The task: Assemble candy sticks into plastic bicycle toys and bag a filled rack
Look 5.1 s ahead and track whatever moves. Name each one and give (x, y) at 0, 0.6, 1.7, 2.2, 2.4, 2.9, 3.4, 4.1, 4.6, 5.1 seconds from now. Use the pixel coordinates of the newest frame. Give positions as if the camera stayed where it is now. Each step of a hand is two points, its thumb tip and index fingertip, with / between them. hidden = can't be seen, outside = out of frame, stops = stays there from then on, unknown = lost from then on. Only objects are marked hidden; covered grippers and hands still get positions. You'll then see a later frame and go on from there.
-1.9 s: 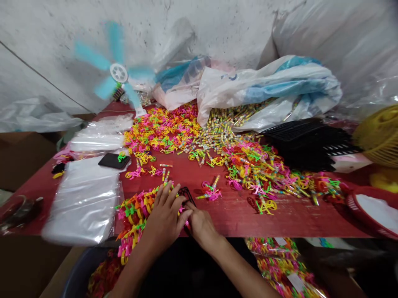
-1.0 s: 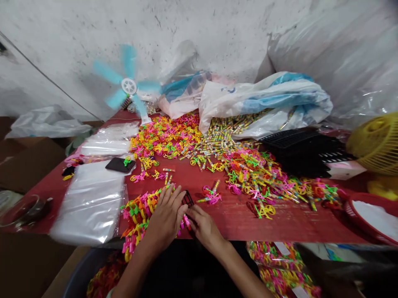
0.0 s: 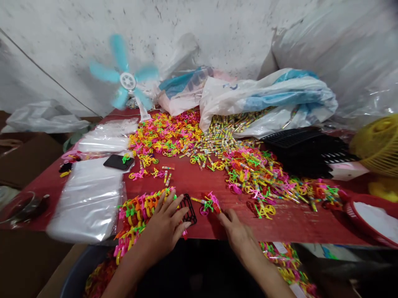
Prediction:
bunch of pink, red and green bicycle toys: (210, 203) (223, 195) (211, 197) (206, 201) (209, 201) (214, 204) (203, 223) (187, 231) (187, 231) hidden
left hand: (186, 220)/(190, 210) (183, 198)/(183, 189) (185, 200)/(185, 190) (185, 200)/(185, 190) (186, 200)/(184, 190) (201, 210)/(199, 201) (177, 207)/(184, 201) (182, 212)/(187, 206) (185, 213)/(188, 205) (185, 211)/(187, 203)
right hand: (227, 226)/(215, 217) (218, 194)/(220, 192) (208, 212)/(206, 213) (214, 202)/(215, 200) (220, 204)/(216, 203) (204, 213)/(212, 203) (190, 223)/(190, 221) (192, 228)/(183, 227) (199, 215)/(191, 210) (219, 195)/(210, 184)

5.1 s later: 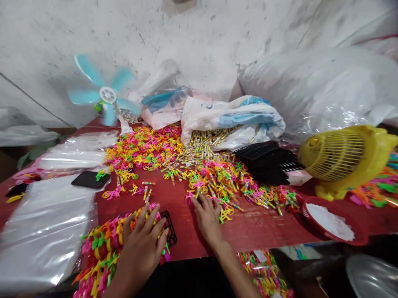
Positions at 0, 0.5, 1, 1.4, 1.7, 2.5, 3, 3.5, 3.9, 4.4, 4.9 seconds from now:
black rack of colorful bicycle toys: (124, 248) (122, 256) (121, 258) (119, 255) (120, 254) (121, 257) (124, 257) (124, 256) (126, 253) stops
yellow and pink bicycle toy: (194, 197) (188, 195) (186, 203) (171, 217) (162, 221) hidden hidden hidden hidden hidden hidden
pink bicycle toy: hidden hidden hidden (189, 204) (189, 204) (189, 215) (190, 223) (182, 243) (170, 257) (170, 259) hidden
left hand: (164, 232)/(167, 222) (169, 225)/(168, 211) (157, 216)/(161, 203) (159, 209)/(162, 211) (169, 219)/(169, 200) (169, 214)/(173, 200) (175, 223)/(178, 222) (157, 224)/(167, 213) (164, 237)/(172, 231) (167, 243)/(172, 233) (168, 243)/(167, 240)
right hand: (200, 210)/(190, 199) (191, 199)/(192, 198) (187, 215)/(189, 217) (167, 224)/(163, 224) (166, 221)/(159, 221) (187, 214)/(186, 221) (183, 236)/(184, 234) (171, 246)/(170, 245) (173, 252)/(160, 252) (174, 248)/(162, 248) (214, 212)/(211, 208)

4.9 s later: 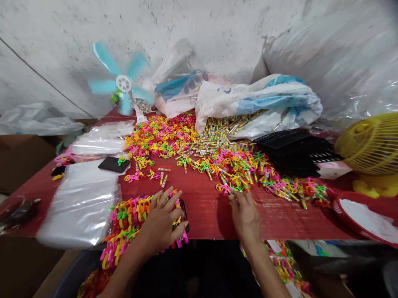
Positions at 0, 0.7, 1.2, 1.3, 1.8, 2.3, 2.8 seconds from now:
pink bicycle toy with yellow wheels: hidden (219, 177) (201, 185) (198, 188) (194, 197) (180, 204) (180, 204)
left hand: (184, 222)/(183, 220) (184, 221)/(182, 221) (194, 198)/(191, 187) (194, 195)/(193, 187) (175, 191)/(177, 183) (181, 196)/(182, 188) (180, 193)/(181, 190)
right hand: (228, 198)/(225, 194) (220, 179)/(217, 183) (206, 192)/(206, 191) (202, 197)/(202, 192) (188, 204)/(186, 202) (186, 205)/(177, 204) (219, 196)/(220, 200)

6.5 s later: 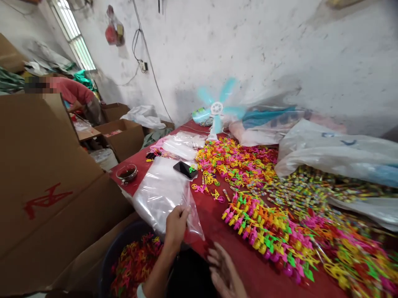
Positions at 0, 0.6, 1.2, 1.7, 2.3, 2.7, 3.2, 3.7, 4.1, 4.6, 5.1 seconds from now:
black rack of colorful bicycle toys: (269, 234) (269, 234) (269, 234) (269, 234) (269, 234) (269, 234) (269, 234) (255, 256) (251, 247) stops
clear plastic bag: (176, 205) (195, 217) (189, 251) (191, 242) (190, 241) (183, 227) (251, 199) (248, 217) (232, 184) (216, 179) (215, 188)
left hand: (189, 208)/(188, 218) (199, 231)/(200, 235) (211, 240)/(210, 248) (224, 270)/(221, 245) (185, 244)/(188, 241) (177, 221)/(172, 221) (230, 212)/(233, 201) (220, 215)/(221, 207) (217, 189)/(213, 187) (204, 183)/(202, 185) (211, 196)/(212, 196)
right hand: (215, 262)/(212, 240) (214, 241)/(216, 246) (242, 263)/(243, 251) (236, 245)/(223, 237) (230, 245)/(220, 231) (223, 220)/(216, 219) (292, 216)/(283, 216) (299, 268)/(282, 248) (259, 204)/(255, 200) (250, 190)/(246, 188) (248, 190)/(242, 187)

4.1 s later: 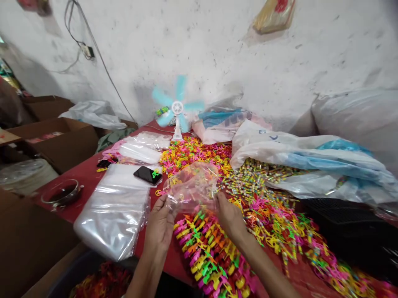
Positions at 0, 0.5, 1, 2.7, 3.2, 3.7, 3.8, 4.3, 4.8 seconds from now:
black rack of colorful bicycle toys: (211, 255) (211, 255) (211, 255) (225, 286) (225, 291) (224, 296) outside outside outside
clear plastic bag: (192, 188) (176, 186) (177, 195) (219, 218) (222, 224) (221, 234) (217, 237) (218, 233) (229, 243)
left hand: (175, 198)/(171, 196) (161, 194)/(160, 196) (171, 206)/(172, 205) (191, 251)/(193, 243) unknown
right hand: (217, 202)/(214, 199) (209, 189)/(206, 188) (208, 190)/(203, 188) (247, 259)/(242, 253) (243, 259)/(234, 251) unknown

